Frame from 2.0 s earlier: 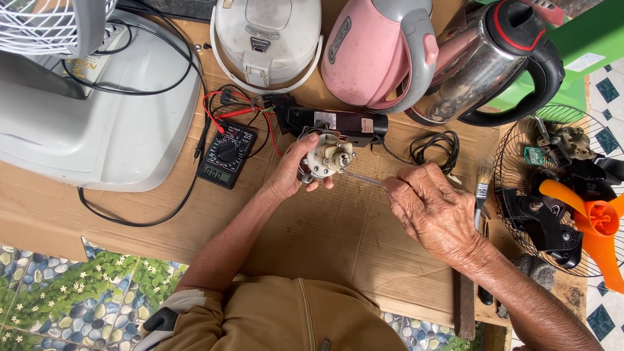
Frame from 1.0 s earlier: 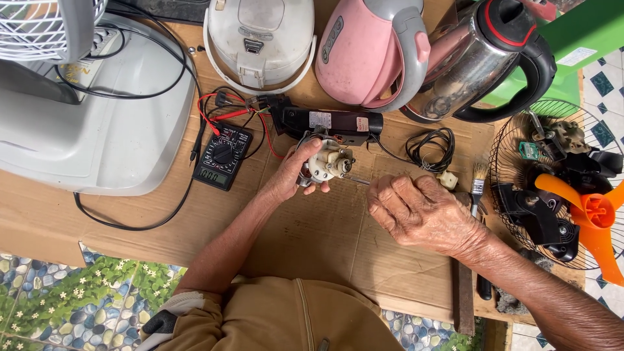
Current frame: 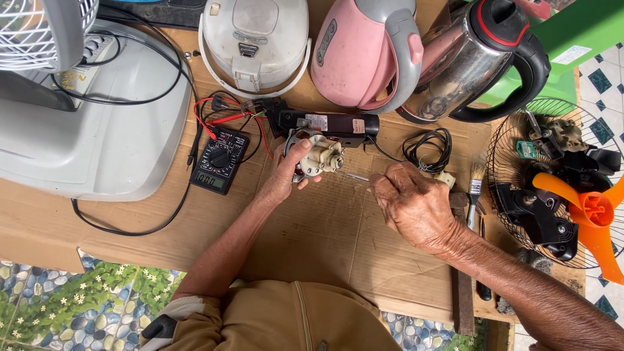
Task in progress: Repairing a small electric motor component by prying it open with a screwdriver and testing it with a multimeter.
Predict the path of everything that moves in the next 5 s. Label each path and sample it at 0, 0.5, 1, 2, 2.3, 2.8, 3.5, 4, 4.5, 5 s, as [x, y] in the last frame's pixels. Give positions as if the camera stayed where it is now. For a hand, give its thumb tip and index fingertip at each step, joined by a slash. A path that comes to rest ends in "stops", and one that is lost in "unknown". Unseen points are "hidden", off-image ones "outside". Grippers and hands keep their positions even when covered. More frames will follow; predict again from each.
metal motor housing with cream plastic gearbox: [315, 155] [316, 154] [318, 156] [311, 149] [311, 149] [313, 152] [316, 153] [318, 153] [316, 149] [341, 107]
screwdriver with shiny steel shaft: [371, 179] [375, 176] [377, 180] [372, 173] [373, 173] [372, 172] [374, 175] [379, 177] [374, 178] [415, 153]
left hand: [313, 139]/[319, 148] [317, 142]/[318, 148] [317, 148]/[321, 144] [284, 145]/[313, 141] [301, 134]/[317, 142] [306, 136]/[319, 147] [297, 147]/[317, 148] [319, 146]/[320, 146] [315, 141]/[316, 137] [331, 90]/[344, 92]
right hand: [376, 180]/[382, 188] [373, 179]/[378, 177] [374, 185]/[380, 177] [374, 175]/[377, 173] [370, 175]/[384, 177] [384, 176]/[378, 176] [381, 174]/[388, 185] [376, 182]/[380, 176] [374, 182]/[374, 180] [415, 157]/[420, 149]

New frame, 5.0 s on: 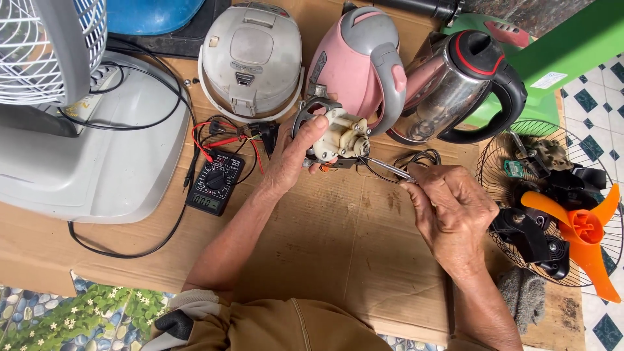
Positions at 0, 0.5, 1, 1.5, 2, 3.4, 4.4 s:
metal motor housing with cream plastic gearbox: [333, 133] [331, 131] [329, 129] [324, 128] [319, 128] [324, 88] [323, 100]
screwdriver with shiny steel shaft: [405, 175] [405, 178] [398, 195] [397, 190] [393, 191] [401, 156] [403, 167]
left hand: [323, 117]/[336, 118] [324, 124]/[331, 94] [315, 125]/[329, 92] [311, 125]/[324, 90] [307, 122]/[322, 88] [308, 71]/[324, 42] [306, 90]/[322, 49]
right hand: [405, 179]/[409, 172] [407, 174]/[411, 174] [401, 203]/[406, 195] [398, 206]/[401, 198] [400, 203]/[402, 197] [393, 155]/[397, 155] [400, 168]/[401, 161]

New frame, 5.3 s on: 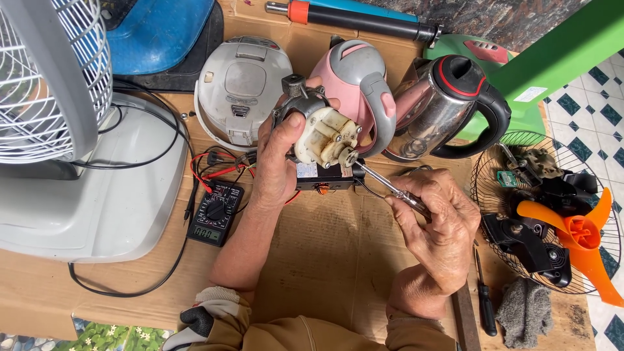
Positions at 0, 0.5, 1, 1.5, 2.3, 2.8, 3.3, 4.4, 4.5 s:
metal motor housing with cream plastic gearbox: [319, 130] [320, 132] [321, 131] [323, 130] [329, 124] [329, 126] [331, 134] [323, 126] [322, 126]
screwdriver with shiny steel shaft: [399, 193] [393, 192] [383, 196] [399, 189] [409, 180] [409, 181] [403, 190] [400, 187] [400, 186]
left hand: [299, 119]/[316, 84] [306, 115]/[327, 89] [307, 116]/[328, 87] [300, 114]/[328, 90] [287, 100]/[324, 91] [288, 102]/[325, 95] [292, 117]/[325, 90] [277, 106]/[304, 80] [280, 104]/[297, 79]
right hand: [388, 193]/[394, 183] [387, 191]/[383, 187] [375, 195]/[381, 191] [392, 191]/[399, 185] [403, 183]/[414, 175] [403, 183]/[409, 177] [406, 193]/[404, 186] [388, 185]/[396, 186] [387, 185]/[395, 186]

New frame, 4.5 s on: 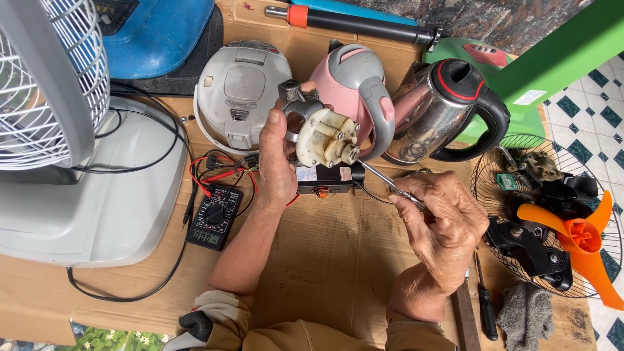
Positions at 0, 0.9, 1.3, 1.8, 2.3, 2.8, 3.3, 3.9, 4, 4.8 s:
metal motor housing with cream plastic gearbox: [321, 131] [323, 130] [320, 130] [308, 126] [318, 124] [323, 130] [330, 134] [323, 140] [321, 141] [305, 142]
screwdriver with shiny steel shaft: [398, 190] [397, 191] [397, 189] [401, 185] [406, 187] [397, 186] [400, 190] [392, 197] [391, 197] [377, 189]
left hand: [278, 108]/[296, 84] [274, 109]/[295, 78] [273, 110]/[297, 78] [259, 104]/[288, 75] [274, 99]/[302, 80] [284, 101]/[310, 85] [302, 105]/[323, 90] [293, 115]/[314, 92] [289, 118]/[310, 90] [273, 123]/[291, 89]
right hand: [385, 189]/[393, 190] [382, 187]/[389, 184] [390, 194]/[398, 179] [393, 191]/[407, 177] [399, 185]/[408, 185] [392, 188]/[398, 186] [400, 186]/[399, 190] [385, 195]/[391, 193] [383, 195]/[390, 194] [372, 190]/[377, 185]

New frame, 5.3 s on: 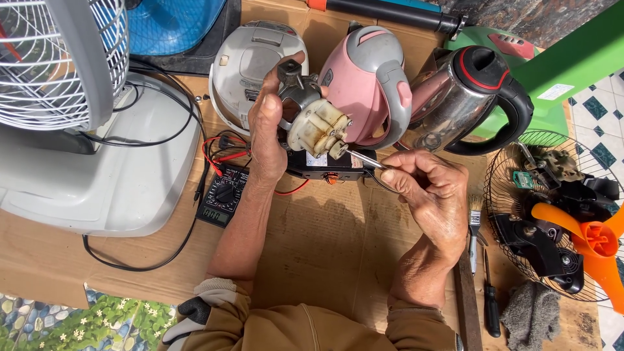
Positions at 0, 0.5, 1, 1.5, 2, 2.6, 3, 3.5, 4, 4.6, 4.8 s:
metal motor housing with cream plastic gearbox: [313, 117] [330, 127] [329, 127] [336, 130] [334, 131] [324, 127] [320, 124] [321, 117] [326, 122] [338, 132] [347, 138]
screwdriver with shiny steel shaft: [384, 169] [420, 178] [416, 175] [412, 176] [408, 174] [398, 166] [397, 164] [391, 185] [390, 181] [413, 195] [423, 197]
left hand: [273, 97]/[301, 59] [296, 94]/[333, 76] [296, 93]/[333, 76] [308, 101]/[335, 77] [305, 100]/[330, 66] [295, 109]/[319, 67] [284, 95]/[317, 66] [287, 85]/[322, 72] [298, 88]/[334, 79] [318, 94]/[356, 94] [334, 100]/[368, 104]
right hand: [384, 171]/[387, 165] [415, 176]/[426, 178] [411, 174]/[417, 175] [410, 174]/[415, 178] [400, 173]/[412, 179] [400, 167]/[399, 167] [402, 169]/[401, 168] [393, 188]/[398, 184] [386, 184]/[390, 180] [411, 202]/[417, 192] [424, 206]/[430, 195]

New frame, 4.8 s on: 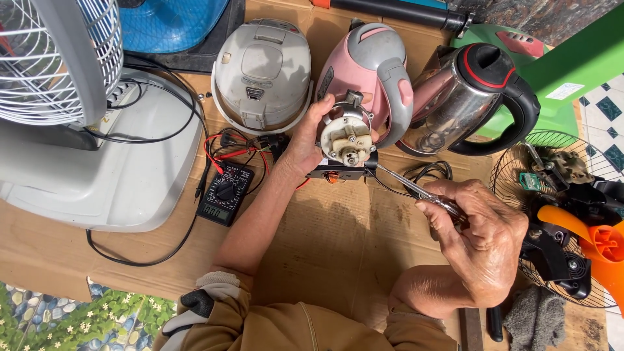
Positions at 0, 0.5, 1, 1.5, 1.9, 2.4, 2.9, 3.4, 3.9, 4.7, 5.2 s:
metal motor housing with cream plastic gearbox: [346, 134] [346, 137] [337, 138] [337, 134] [351, 144] [356, 150] [322, 159] [320, 171] [308, 167] stops
screwdriver with shiny steel shaft: [421, 192] [418, 194] [408, 193] [444, 167] [441, 166] [436, 169] [406, 178] [365, 196] [363, 189] [331, 197] [346, 198]
left hand: [333, 95]/[368, 98] [336, 99]/[371, 105] [316, 106]/[334, 112] [326, 133]/[317, 98] [365, 160]/[336, 103] [368, 166]/[359, 122] [299, 145]/[303, 135] [293, 160]/[310, 156] [278, 166]/[308, 154] [278, 174]/[304, 177] [286, 166]/[322, 171]
right hand: [422, 201]/[428, 190] [415, 201]/[423, 192] [407, 201]/[414, 190] [436, 170]/[449, 161] [433, 169]/[446, 162] [429, 172]/[442, 165] [398, 182]/[409, 172] [352, 200]/[368, 196] [369, 202]/[364, 190] [333, 199]/[338, 196] [339, 204]/[344, 198]

